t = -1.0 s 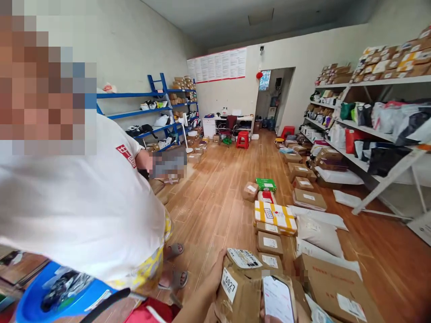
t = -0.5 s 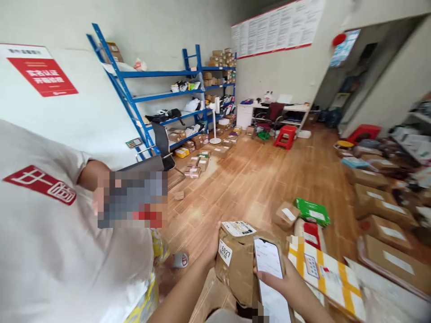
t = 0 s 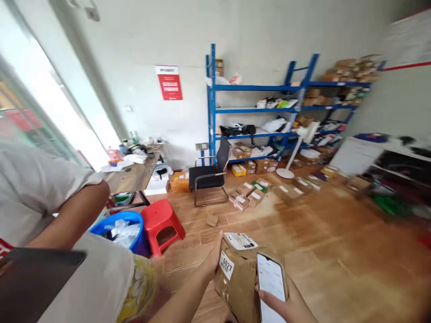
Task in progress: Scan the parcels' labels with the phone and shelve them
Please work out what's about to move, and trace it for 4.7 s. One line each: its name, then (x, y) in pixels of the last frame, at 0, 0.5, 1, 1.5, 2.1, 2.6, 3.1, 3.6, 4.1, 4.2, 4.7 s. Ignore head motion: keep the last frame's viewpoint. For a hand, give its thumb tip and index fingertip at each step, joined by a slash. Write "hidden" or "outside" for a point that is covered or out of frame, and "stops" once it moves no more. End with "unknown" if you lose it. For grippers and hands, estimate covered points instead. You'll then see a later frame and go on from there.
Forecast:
small cardboard parcel labelled 6027: (242, 276) (204, 178) (151, 151) (130, 160) (134, 159) stops
smartphone: (271, 289) (217, 175) (163, 152) (138, 155) (145, 149) stops
left hand: (222, 229)/(241, 243) (189, 173)/(200, 177) unknown
right hand: (262, 285)/(261, 271) (213, 175)/(212, 173) (160, 152)/(157, 153) (135, 155)/(133, 157) (140, 148)/(139, 151) (140, 146)/(140, 150) (143, 144)/(142, 148) (144, 146)/(144, 149) (144, 146)/(143, 149) stops

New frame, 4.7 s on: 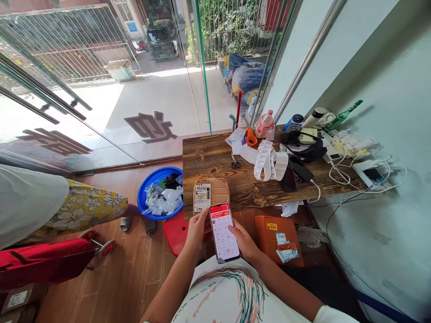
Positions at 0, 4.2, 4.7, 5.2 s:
smartphone: (224, 232) hidden (186, 218) (184, 239)

